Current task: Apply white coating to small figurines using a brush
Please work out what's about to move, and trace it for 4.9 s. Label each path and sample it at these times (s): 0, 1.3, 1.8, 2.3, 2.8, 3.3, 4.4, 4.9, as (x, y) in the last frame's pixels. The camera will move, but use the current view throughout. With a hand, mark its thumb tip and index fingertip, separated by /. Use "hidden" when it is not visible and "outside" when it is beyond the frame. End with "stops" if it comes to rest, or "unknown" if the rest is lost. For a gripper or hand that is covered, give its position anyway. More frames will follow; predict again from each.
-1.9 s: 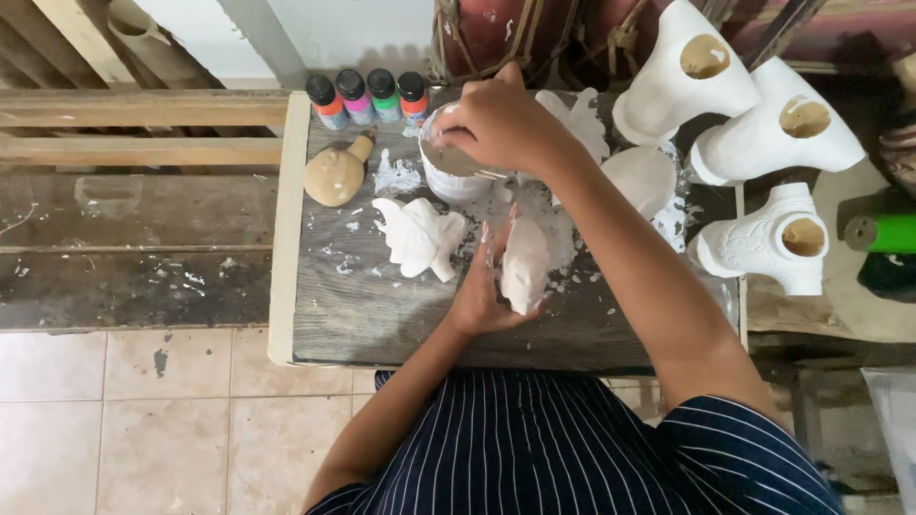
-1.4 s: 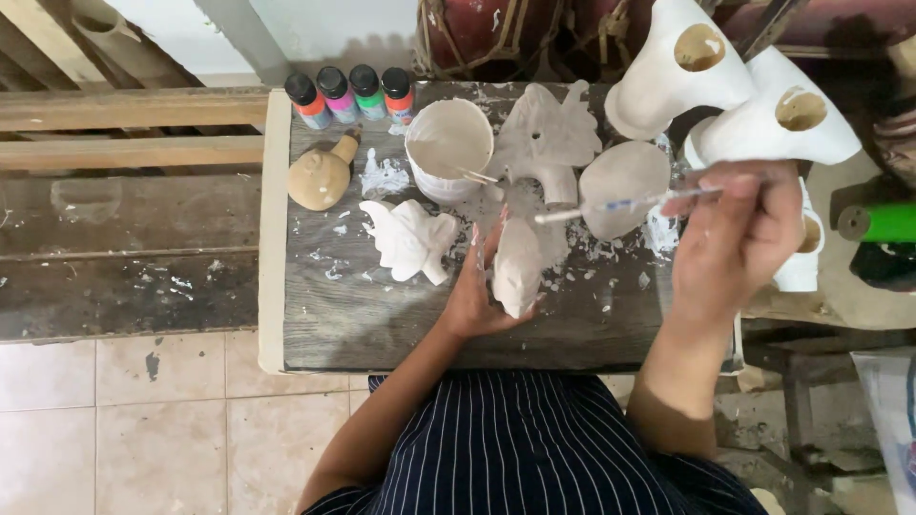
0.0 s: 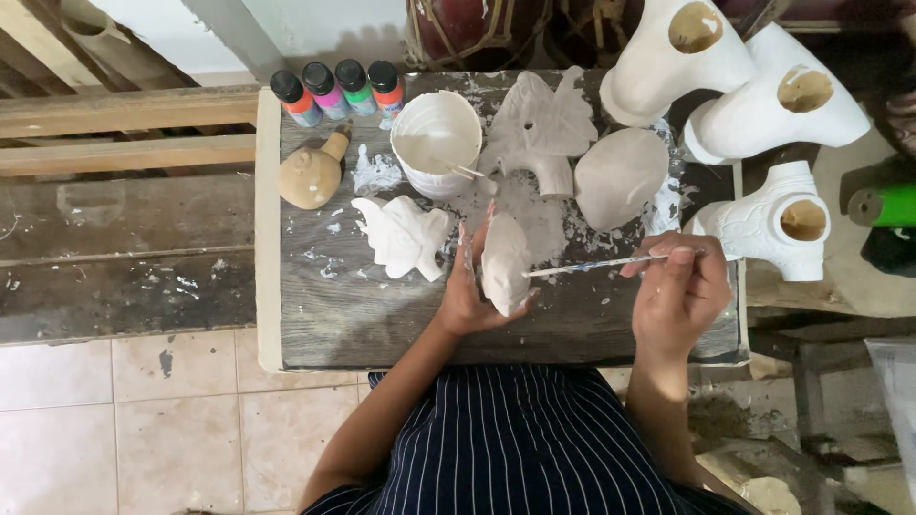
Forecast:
thin paintbrush: (608, 263) (602, 265) (606, 262) (599, 254) (599, 264) (590, 269) (595, 276) (587, 262)
left hand: (538, 293)/(464, 216) (538, 295)/(480, 210) (541, 296)/(481, 216) (541, 295)/(497, 217) (541, 299)/(508, 222) (541, 296)/(502, 219) (540, 293)/(474, 224) (538, 296)/(467, 228)
right hand: (687, 249)/(664, 260) (674, 253)/(653, 262) (685, 249)/(662, 257) (675, 246)/(654, 250) (666, 257)/(640, 263) (645, 263)/(620, 268) (657, 272)/(625, 274) (647, 255)/(619, 261)

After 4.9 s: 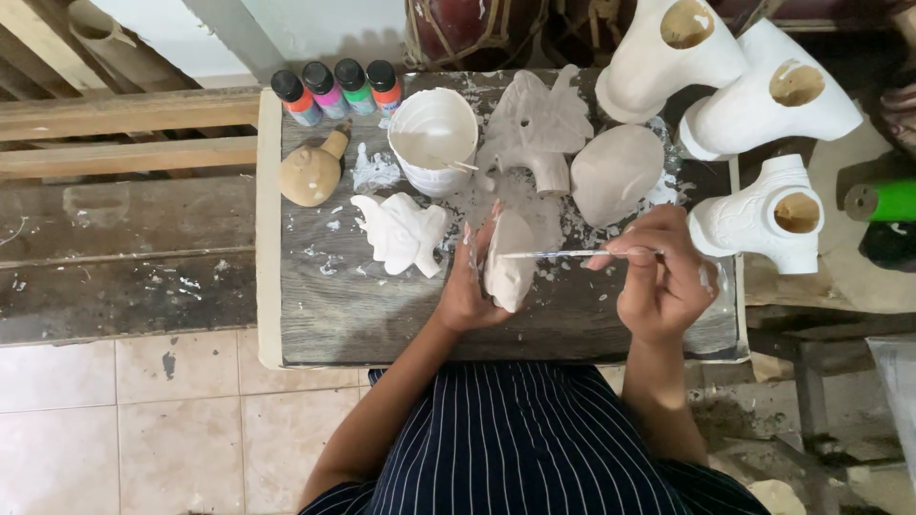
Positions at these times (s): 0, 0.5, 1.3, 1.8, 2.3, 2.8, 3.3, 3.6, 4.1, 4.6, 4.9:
thin paintbrush: (580, 253) (587, 249) (614, 265) (601, 249) (570, 277) (591, 253) (617, 264) (592, 256) (590, 257) (617, 254) (579, 262)
left hand: (534, 291)/(463, 222) (531, 290)/(466, 219) (523, 292)/(478, 221) (533, 287)/(476, 217) (529, 297)/(492, 214) (537, 287)/(470, 221) (536, 292)/(470, 223) (536, 293)/(476, 217) (536, 296)/(471, 222) (535, 298)/(476, 234) (534, 300)/(474, 224)
right hand: (638, 245)/(612, 252) (653, 245)/(625, 249) (680, 261)/(655, 265) (671, 245)/(647, 250) (620, 279)/(592, 278) (664, 256)/(637, 255) (686, 265)/(655, 266) (655, 263)/(627, 264) (658, 257)/(627, 261) (692, 253)/(662, 258) (642, 268)/(613, 266)

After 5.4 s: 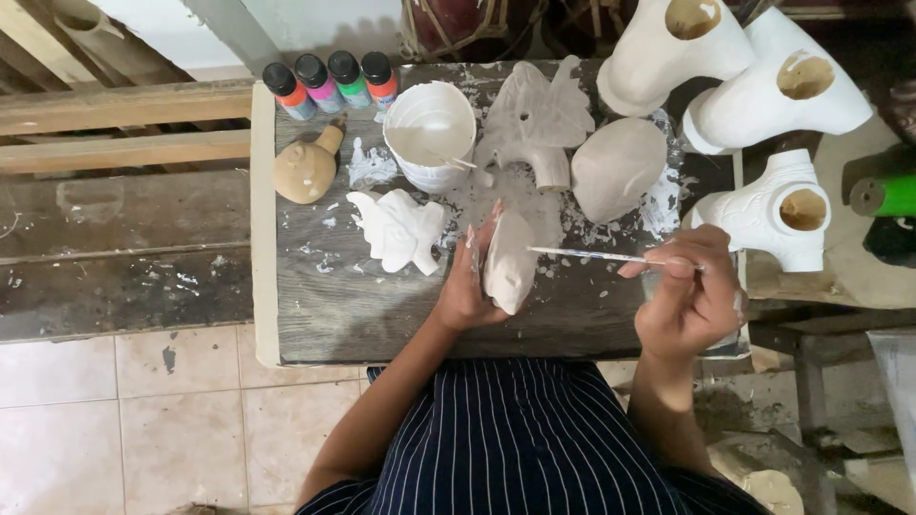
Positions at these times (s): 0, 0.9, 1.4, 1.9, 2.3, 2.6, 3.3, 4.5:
thin paintbrush: (610, 256) (610, 253) (582, 254) (615, 261) (620, 269) (613, 272) (572, 284) (572, 269)
right hand: (681, 256)/(654, 257) (677, 253)/(654, 257) (654, 259)/(623, 257) (689, 267)/(661, 269) (691, 271)/(663, 273) (679, 278)/(651, 279) (617, 291)/(592, 284) (626, 273)/(598, 272)

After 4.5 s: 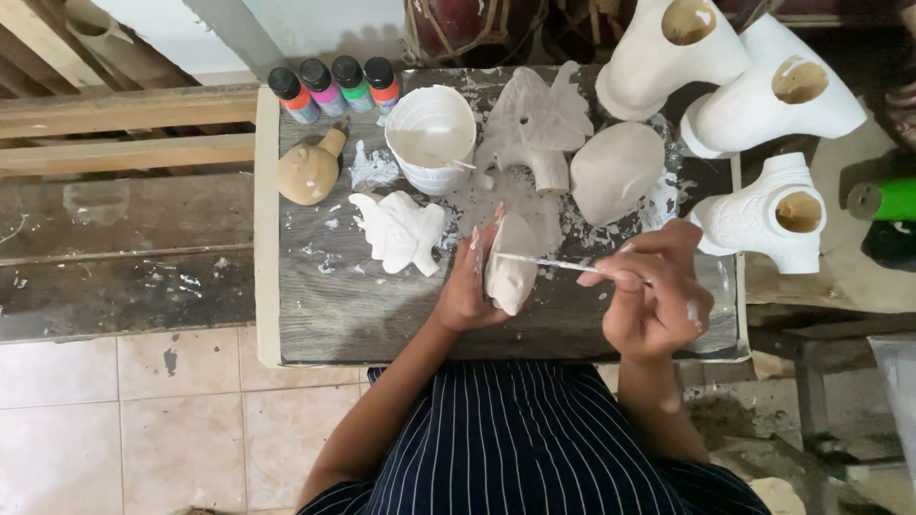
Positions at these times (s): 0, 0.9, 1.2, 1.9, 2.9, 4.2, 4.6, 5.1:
thin paintbrush: (568, 266) (572, 256) (600, 244) (581, 239) (667, 232) (525, 160) (423, 123) (435, 125)
white winged figurine head: (512, 262) (511, 261) (512, 262) (512, 260) (506, 265) (500, 257) (492, 253) (491, 249)
left hand: (532, 298)/(472, 227) (533, 297)/(476, 224) (532, 296)/(475, 223) (533, 291)/(471, 223) (500, 278)/(503, 245) (514, 311)/(487, 234) (525, 312)/(470, 214) (520, 304)/(473, 220)
right hand: (621, 269)/(594, 269) (628, 257)/(604, 253) (671, 245)/(644, 245) (648, 243)/(618, 247) (763, 242)/(730, 244) (612, 160)/(586, 153) (430, 90)/(424, 108) (444, 99)/(437, 108)

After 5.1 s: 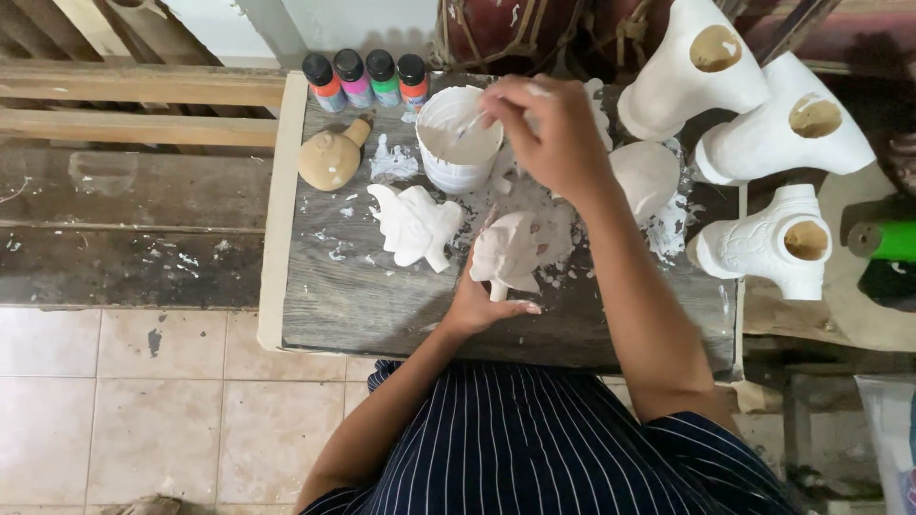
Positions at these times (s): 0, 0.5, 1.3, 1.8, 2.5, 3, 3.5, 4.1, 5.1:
thin paintbrush: (472, 123) (610, 252) (578, 271) (592, 266) (586, 275) (593, 269) (604, 281) (616, 301) (638, 295)
white winged figurine head: (507, 252) (508, 255) (506, 255) (510, 254) (510, 249) (509, 250) (519, 253) (523, 260) (534, 272)
left hand: (531, 308)/(490, 223) (528, 319)/(489, 235) (526, 318)/(491, 238) (474, 252)/(481, 227) (482, 256)/(476, 219) (523, 293)/(478, 212) (537, 290)/(515, 226) (541, 299)/(487, 203) (551, 316)/(491, 196)
right hand: (484, 99)/(476, 108) (695, 251)/(669, 250) (651, 274)/(628, 273) (666, 278)/(642, 275) (652, 282)/(628, 283) (660, 280)/(636, 282) (677, 290)/(652, 288) (702, 307)/(676, 304) (736, 305)/(706, 302)

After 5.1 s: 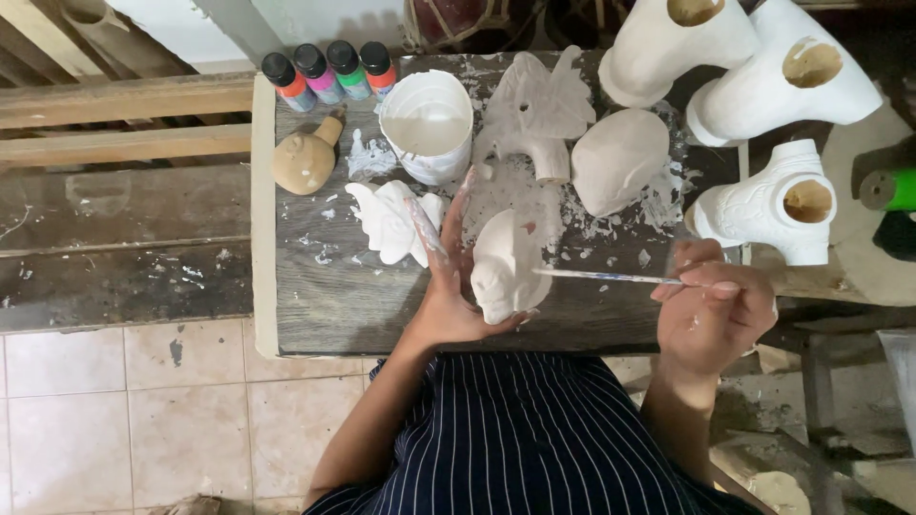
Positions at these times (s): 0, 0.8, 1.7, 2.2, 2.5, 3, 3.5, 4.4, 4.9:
thin paintbrush: (623, 278) (611, 275) (634, 246) (629, 244) (633, 240) (635, 150) (424, 113) (617, 235) (605, 242)
white winged figurine head: (510, 265) (513, 261) (513, 248) (511, 240) (509, 240) (480, 239) (424, 271) (451, 255) (461, 266)
left hand: (532, 308)/(457, 189) (520, 313)/(431, 189) (514, 302)/(443, 185) (511, 301)/(442, 174) (508, 303)/(430, 144) (459, 305)/(421, 151) (414, 321)/(395, 161) (443, 330)/(400, 130) (446, 343)/(423, 127)
right hand: (725, 282)/(696, 280) (709, 269)/(676, 274) (746, 250)/(704, 252) (746, 244)/(707, 255) (755, 247)/(722, 257) (761, 160)/(729, 154) (418, 89)/(430, 106) (775, 211)/(725, 232) (749, 231)/(705, 242)

